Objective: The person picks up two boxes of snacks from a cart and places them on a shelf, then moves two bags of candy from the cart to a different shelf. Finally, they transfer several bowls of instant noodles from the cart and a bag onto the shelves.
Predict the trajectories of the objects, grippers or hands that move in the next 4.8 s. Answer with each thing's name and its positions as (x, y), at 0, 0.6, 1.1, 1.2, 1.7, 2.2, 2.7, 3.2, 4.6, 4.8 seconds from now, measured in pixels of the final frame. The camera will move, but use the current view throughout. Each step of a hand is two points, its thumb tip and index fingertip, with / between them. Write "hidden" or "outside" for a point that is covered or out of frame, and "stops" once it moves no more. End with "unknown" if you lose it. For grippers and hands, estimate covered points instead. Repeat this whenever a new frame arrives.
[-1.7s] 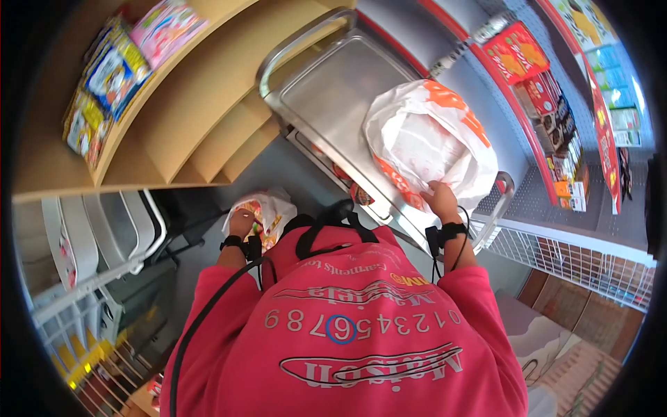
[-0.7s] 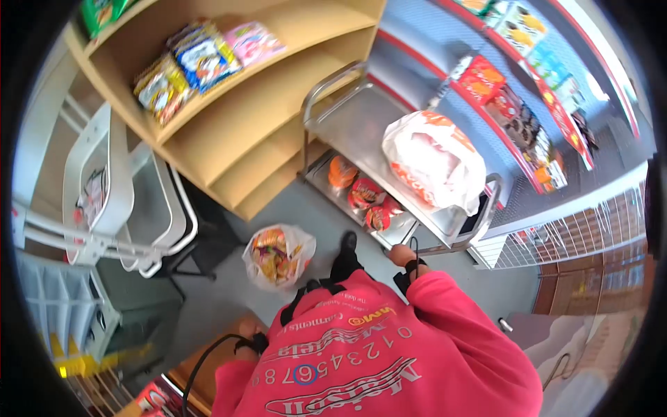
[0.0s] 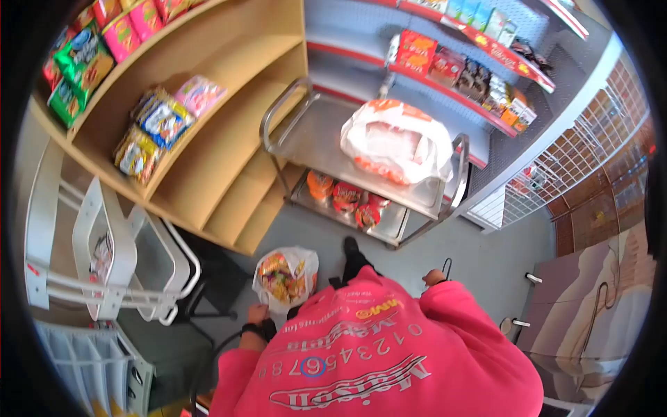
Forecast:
left hand: (267, 305)/(268, 306) (275, 333)/(276, 335) (273, 328)/(274, 330) (272, 326)/(274, 328) (269, 326)/(269, 328) (275, 321)/(277, 324) (286, 333)/(288, 338) (290, 309)/(290, 310) (336, 211)/(334, 215) (338, 207)/(335, 211)
right hand: (424, 279)/(427, 281) (415, 274)/(417, 276) (411, 275)/(416, 280) (414, 279)/(419, 283) (407, 267)/(412, 271) (419, 274)/(422, 279) (367, 261)/(371, 262) (351, 276)/(356, 276) (379, 230)/(375, 233) (381, 233)/(378, 237)

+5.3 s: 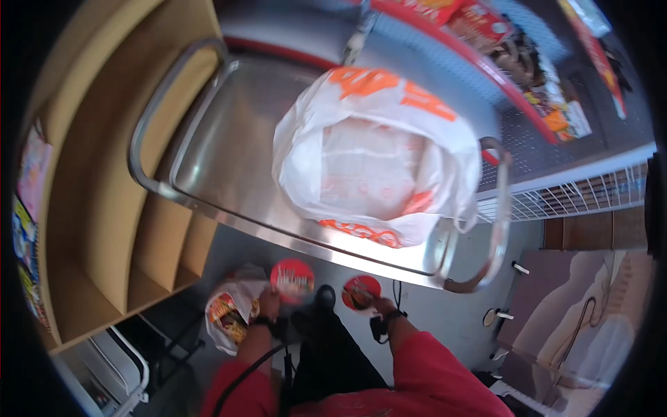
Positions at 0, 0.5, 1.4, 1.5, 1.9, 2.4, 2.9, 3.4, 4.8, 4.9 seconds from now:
red instant noodle bowl: (361, 293) (451, 320) (526, 175) (525, 169) (515, 173) (482, 226) (461, 285) (467, 290) (560, 249) (574, 242)
red instant noodle bowl: (292, 280) (259, 360) (349, 316) (344, 319) (335, 318) (307, 334) (264, 340) (259, 339) (242, 335) (244, 335)
left hand: (279, 290)/(277, 293) (245, 364)/(241, 365) (348, 333)/(340, 335) (338, 336)/(332, 338) (331, 334)/(322, 336) (304, 352)/(297, 351) (257, 353)/(258, 358) (252, 353)/(246, 349) (241, 347)/(237, 348) (243, 349)/(239, 348)
right hand: (365, 304)/(369, 299) (448, 323)/(445, 318) (526, 186)/(520, 191) (524, 180)/(519, 185) (512, 183)/(509, 187) (477, 231)/(472, 231) (458, 288)/(453, 287) (464, 292)/(459, 290) (551, 258)/(544, 252) (563, 256)/(557, 248)

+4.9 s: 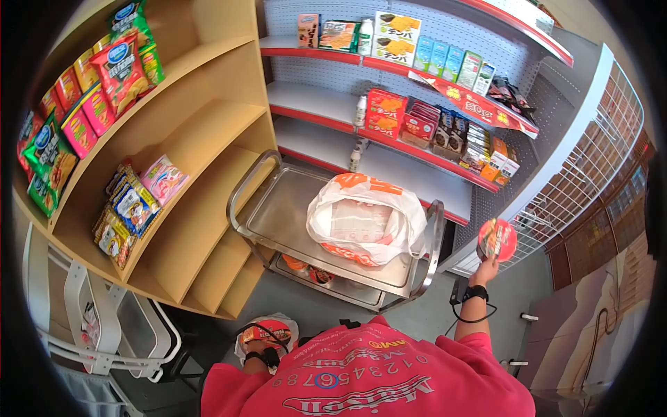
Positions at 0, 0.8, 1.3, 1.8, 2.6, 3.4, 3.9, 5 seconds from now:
red instant noodle bowl: (496, 241) (415, 228) (399, 253) (395, 252) (393, 253) (429, 221) (481, 210) (461, 196)
red instant noodle bowl: (270, 334) (270, 337) (268, 336) (275, 339) (277, 374) (264, 270) (358, 222) (373, 230)
left hand: (267, 343)/(263, 346) (266, 347)/(263, 348) (267, 347)/(263, 348) (268, 347)/(264, 351) (274, 391)/(272, 388) (251, 281)/(251, 289) (344, 232)/(345, 238) (368, 237)/(370, 242)
right hand: (494, 254)/(490, 252) (430, 240)/(427, 243) (405, 262)/(401, 271) (403, 261)/(399, 271) (404, 261)/(401, 270) (441, 240)/(435, 244) (485, 227)/(481, 229) (464, 202)/(460, 206)

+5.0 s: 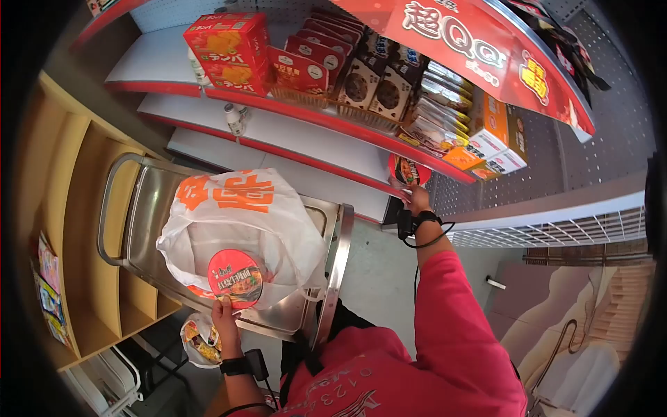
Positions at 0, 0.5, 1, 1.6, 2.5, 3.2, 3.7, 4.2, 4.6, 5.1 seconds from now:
red instant noodle bowl: (407, 171) (317, 135) (273, 124) (259, 120) (260, 129) stops
red instant noodle bowl: (236, 278) (237, 281) (241, 284) (243, 285) (231, 253) (290, 148) (259, 117) (253, 115) stops
left hand: (225, 297)/(230, 303) (225, 299)/(231, 305) (227, 300)/(230, 310) (228, 303)/(231, 311) (206, 276)/(212, 282) (221, 297)/(222, 294) (232, 300)/(233, 300) (235, 304)/(237, 304) (235, 305)/(235, 306) (223, 321)/(225, 321)
right hand: (413, 180)/(406, 184) (339, 135)/(338, 140) (290, 124)/(292, 131) (275, 119)/(279, 124) (246, 233)/(238, 223) (319, 144)/(315, 153) (283, 108)/(280, 118) (272, 102)/(269, 107) (268, 103)/(265, 107) (251, 154)/(254, 157)

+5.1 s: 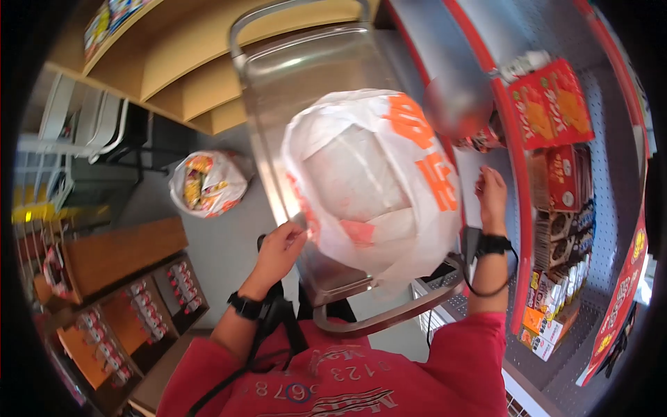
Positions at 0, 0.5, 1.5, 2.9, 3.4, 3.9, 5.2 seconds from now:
stack of red instant noodle bowls: hidden hidden (322, 186) (338, 194) (316, 204) (218, 210) (541, 266)
left hand: (304, 236)/(300, 234) (225, 227)/(223, 227) (203, 228)/(204, 230) (205, 237)/(205, 238) (207, 236)/(207, 236) (208, 202)/(217, 193) (316, 183)/(330, 184)
right hand: (484, 168)/(482, 171) (339, 228)/(337, 222) (287, 161)/(287, 158) (341, 207)/(340, 205) (318, 223)/(327, 223) (247, 234)/(263, 226) (494, 275)/(499, 263)

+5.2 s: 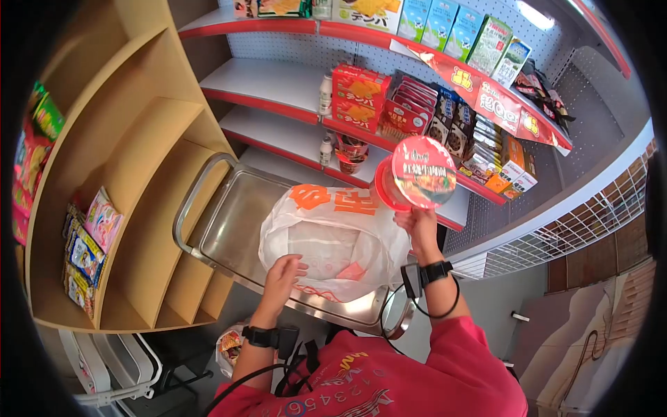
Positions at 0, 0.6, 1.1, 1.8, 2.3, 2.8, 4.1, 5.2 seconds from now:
stack of red instant noodle bowls: (416, 175) (389, 173) (387, 171) (380, 161) stops
left hand: (294, 261)/(301, 258) (277, 261)/(282, 262) (281, 258)/(286, 260) (284, 262)/(288, 264) (284, 263)/(288, 264) (283, 263)/(287, 266) (284, 266)/(288, 267) (282, 275)/(286, 277)
right hand: (416, 206)/(413, 198) (393, 198)/(398, 190) (391, 190)/(393, 186) (390, 170)/(389, 167) (391, 170)/(393, 167) (397, 173)/(400, 171) stops

